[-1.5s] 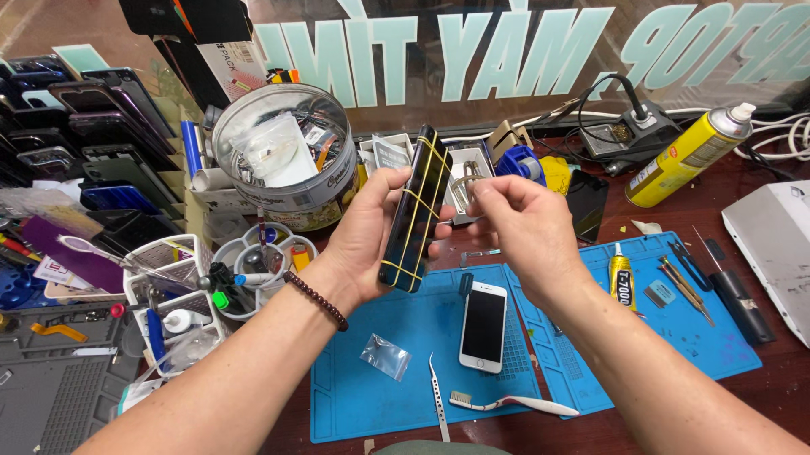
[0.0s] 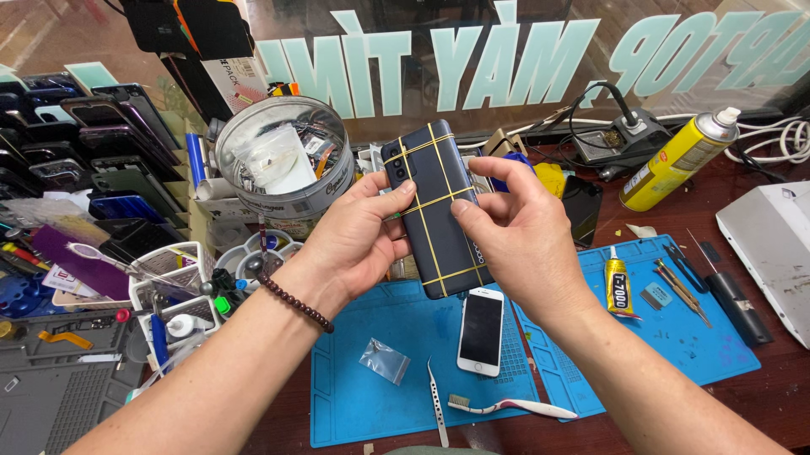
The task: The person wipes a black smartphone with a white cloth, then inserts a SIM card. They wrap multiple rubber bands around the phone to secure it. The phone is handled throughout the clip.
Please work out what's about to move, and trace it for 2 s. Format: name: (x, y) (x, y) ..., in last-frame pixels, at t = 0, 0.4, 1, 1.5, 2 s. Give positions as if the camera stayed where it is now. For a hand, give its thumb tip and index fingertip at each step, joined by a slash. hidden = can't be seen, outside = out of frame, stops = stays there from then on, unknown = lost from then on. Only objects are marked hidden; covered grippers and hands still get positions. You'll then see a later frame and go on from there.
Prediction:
right hand: (456, 207)/(469, 168) (456, 207)/(465, 172) (464, 202)/(478, 174) (458, 214)/(468, 190) (462, 210)/(472, 186)

